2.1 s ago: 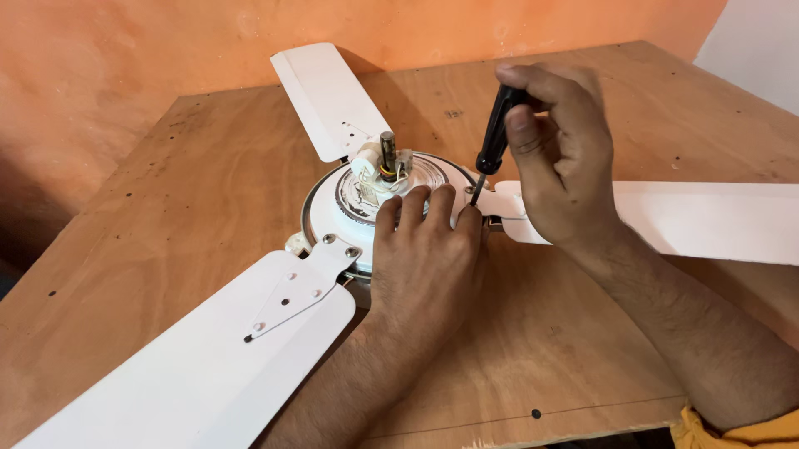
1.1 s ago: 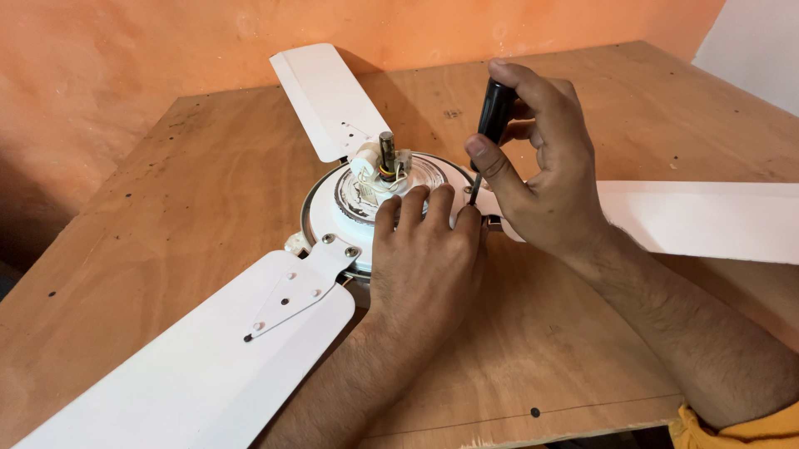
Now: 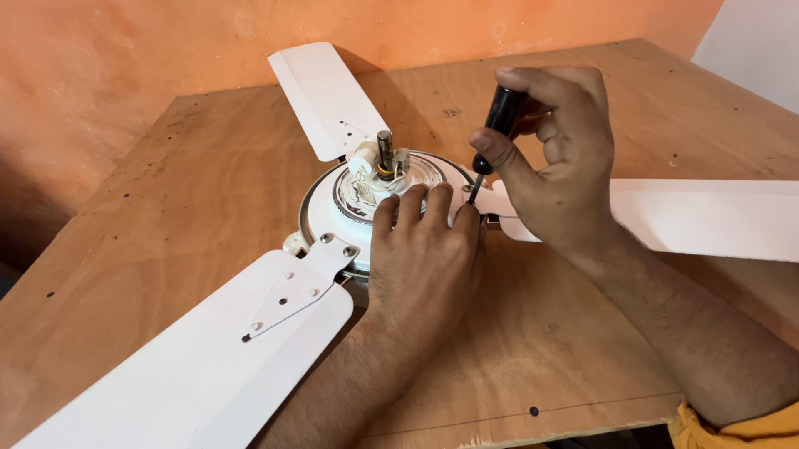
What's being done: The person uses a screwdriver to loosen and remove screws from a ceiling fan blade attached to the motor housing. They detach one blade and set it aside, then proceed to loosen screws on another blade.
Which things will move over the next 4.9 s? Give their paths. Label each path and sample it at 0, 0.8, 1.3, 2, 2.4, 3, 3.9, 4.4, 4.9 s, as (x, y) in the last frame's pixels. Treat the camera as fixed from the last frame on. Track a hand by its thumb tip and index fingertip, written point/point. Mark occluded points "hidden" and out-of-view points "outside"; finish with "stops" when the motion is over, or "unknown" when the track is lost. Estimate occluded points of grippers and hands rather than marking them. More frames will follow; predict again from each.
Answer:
right hand: (480, 140)/(510, 83) (477, 133)/(499, 85) (477, 139)/(496, 89) (473, 143)/(489, 91) (472, 143)/(489, 91) (490, 122)/(510, 76) (479, 131)/(512, 79) stops

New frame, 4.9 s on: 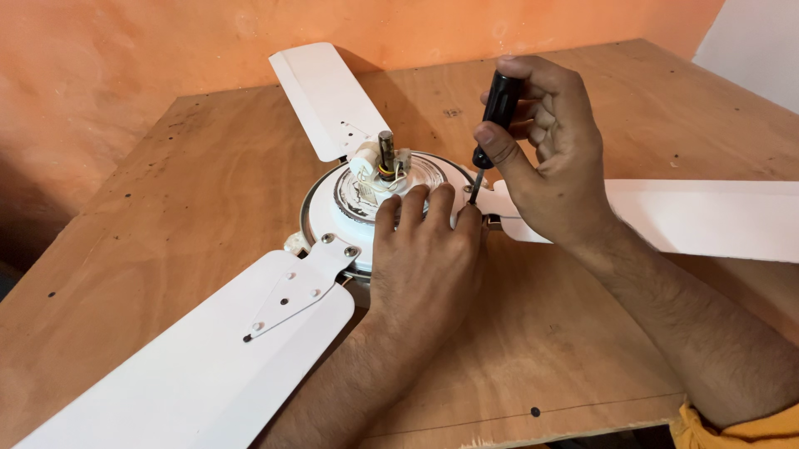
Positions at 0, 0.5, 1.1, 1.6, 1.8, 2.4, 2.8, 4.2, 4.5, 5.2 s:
right hand: (479, 131)/(507, 78) (480, 131)/(508, 73) (490, 128)/(506, 64) (482, 130)/(505, 62) (487, 127)/(509, 73) (492, 124)/(507, 69) (483, 131)/(507, 68) (470, 148)/(498, 72) (469, 147)/(497, 71) (494, 110)/(517, 55)

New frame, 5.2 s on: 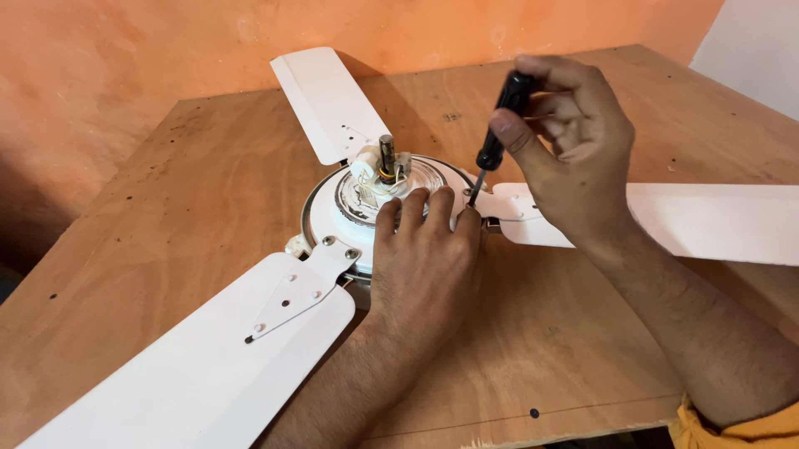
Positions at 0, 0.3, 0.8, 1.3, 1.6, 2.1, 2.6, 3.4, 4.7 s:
left hand: (467, 245)/(458, 225) (473, 235)/(456, 191) (478, 235)/(454, 216) (477, 236)/(455, 214) (479, 236)/(455, 214) (478, 233)/(454, 203) (480, 235)/(458, 214) (457, 220)/(452, 134) (478, 253)/(449, 197)
right hand: (495, 116)/(518, 62) (496, 121)/(509, 68) (489, 125)/(511, 64) (496, 125)/(515, 60) (482, 131)/(517, 52) (503, 115)/(529, 47) (503, 121)/(519, 59) (502, 113)/(539, 30) (502, 121)/(537, 45)

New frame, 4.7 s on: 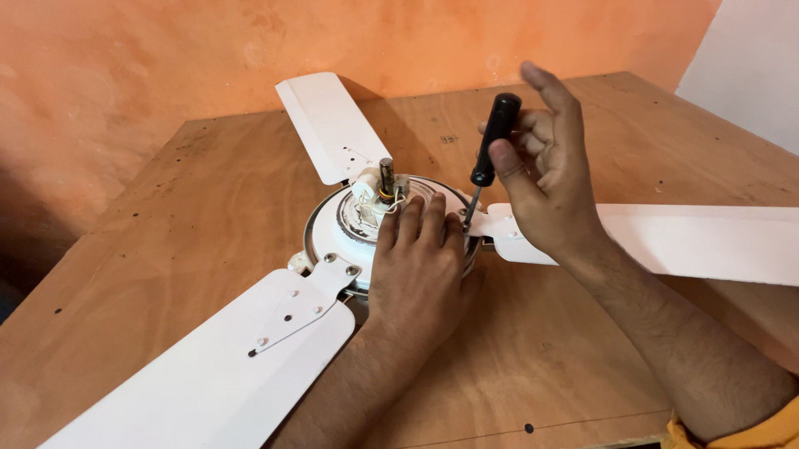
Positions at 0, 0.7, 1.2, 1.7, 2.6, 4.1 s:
black-handled screwdriver: (488, 157) (487, 157) (489, 158) (492, 158) (517, 143) (525, 140)
left hand: (475, 271)/(447, 216) (477, 267)/(447, 216) (469, 239)/(457, 220) (465, 232)/(456, 216) (460, 242)/(455, 229) (570, 408)/(545, 390)
right hand: (497, 146)/(529, 78) (492, 146)/(509, 87) (495, 143)/(515, 92) (499, 141)/(521, 102) (529, 121)/(553, 79) (529, 120)/(556, 84)

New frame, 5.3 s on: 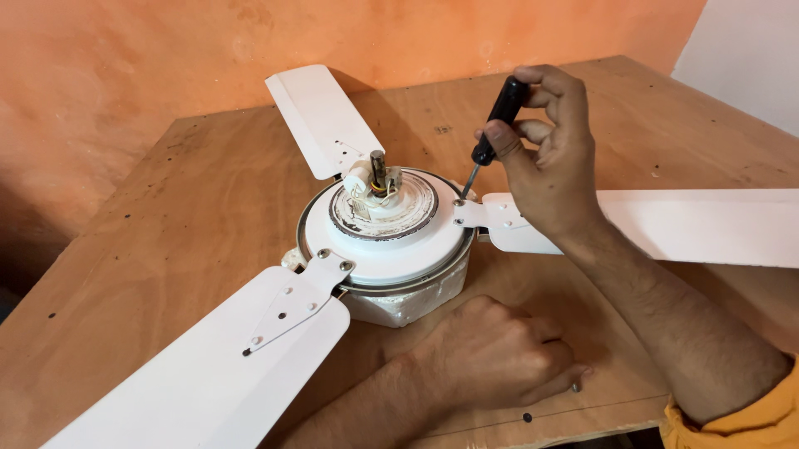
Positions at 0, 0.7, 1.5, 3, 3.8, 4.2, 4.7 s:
black-handled screwdriver: (491, 136) (484, 141) (481, 141) (480, 142) (473, 145) (479, 137) (484, 138)
left hand: (580, 380)/(530, 367) (584, 369)/(535, 354) (482, 252)/(468, 245) (487, 251)/(472, 250) stops
right hand: (491, 126)/(522, 75) (480, 130)/(510, 79) (470, 138)/(504, 84) (468, 141)/(499, 84) (458, 144)/(479, 87) (473, 122)/(490, 75) (482, 109)/(502, 83)

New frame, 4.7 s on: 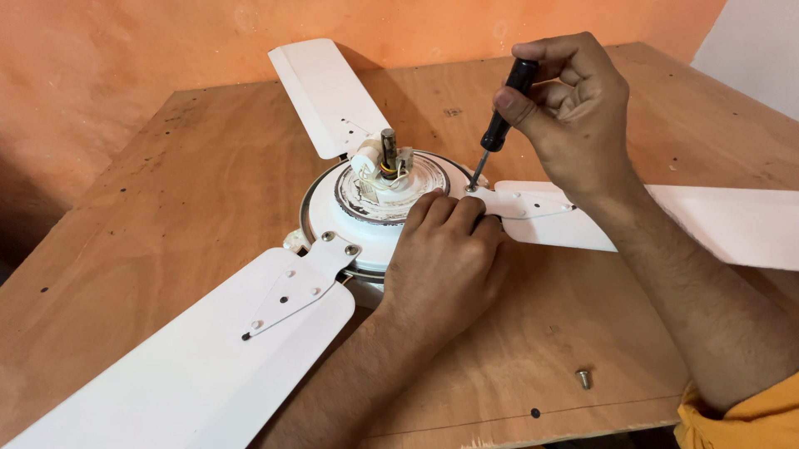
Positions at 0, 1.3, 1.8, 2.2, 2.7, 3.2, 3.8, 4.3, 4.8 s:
black-handled screwdriver: (501, 121) (490, 127) (494, 122) (493, 128) (500, 113) (508, 98) (507, 97) (511, 93) (523, 93)
white fan blade: (684, 221) (684, 221) (684, 221) (684, 221) (684, 221) (633, 231) (646, 234) (645, 225) (649, 230)
left hand: (499, 246)/(483, 237) (500, 243)/(482, 240) (501, 244)/(485, 238) (537, 222)/(529, 184) (534, 96)/(534, 29) (518, 96)/(515, 56) (508, 118)/(514, 49) (495, 116)/(513, 46) (525, 110)/(527, 52)
right hand: (500, 89)/(523, 62) (493, 100)/(497, 61) (497, 87)/(501, 48) (489, 91)/(505, 66) (505, 104)/(537, 28) (497, 212)/(496, 167) (519, 178)/(544, 187) (515, 171)/(541, 184) (521, 173)/(551, 187)

